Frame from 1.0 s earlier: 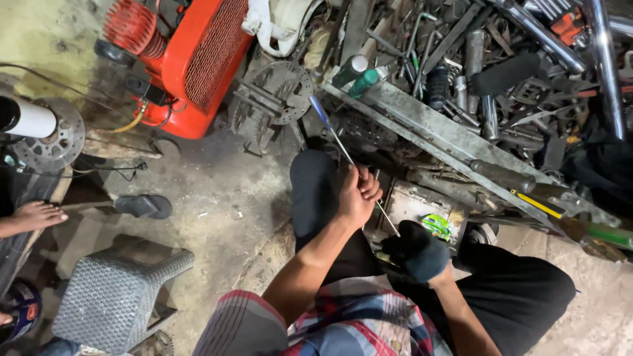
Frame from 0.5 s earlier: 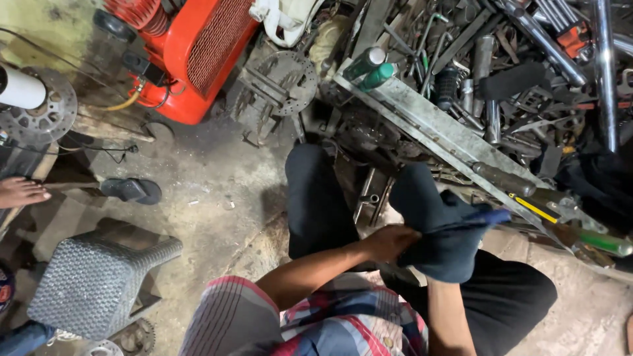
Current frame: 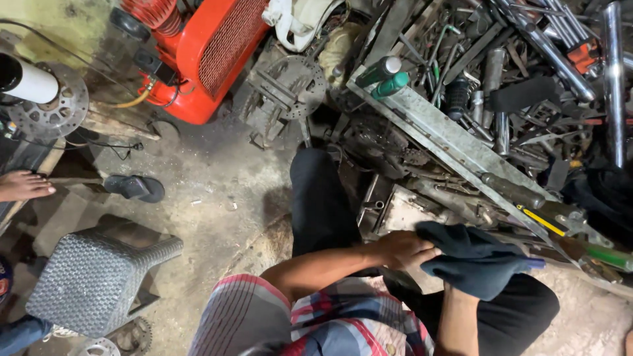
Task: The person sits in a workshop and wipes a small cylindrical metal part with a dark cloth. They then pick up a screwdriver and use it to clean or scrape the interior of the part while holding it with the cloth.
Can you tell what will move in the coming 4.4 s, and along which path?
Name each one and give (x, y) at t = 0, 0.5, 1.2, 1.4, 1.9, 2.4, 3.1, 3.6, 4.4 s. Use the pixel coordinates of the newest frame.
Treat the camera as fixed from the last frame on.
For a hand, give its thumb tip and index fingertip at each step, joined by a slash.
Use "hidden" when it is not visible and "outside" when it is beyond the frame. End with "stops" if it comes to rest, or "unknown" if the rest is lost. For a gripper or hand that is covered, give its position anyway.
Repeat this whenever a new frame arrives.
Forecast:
blue-handled screwdriver: (485, 259) (454, 232) (432, 242) (425, 247) (395, 207) (394, 192) (408, 223) (417, 228) (424, 228)
dark cloth: (473, 261) (492, 271) (490, 263) (481, 262) (409, 260) (420, 252) (437, 248) (444, 252) (456, 257)
left hand: (432, 257)/(433, 256) (417, 223)/(409, 223) (407, 231)/(396, 227) (406, 232)/(396, 227) (405, 226)/(409, 225) (411, 227)/(414, 224) (406, 223)/(408, 220) stops
right hand: (488, 244)/(515, 239) (498, 269)/(523, 256) (473, 283)/(496, 259) (499, 266)/(489, 247) (422, 267)/(418, 263) (438, 260)/(437, 262) (443, 263)/(450, 267) (451, 267)/(453, 256) (461, 259)/(458, 256)

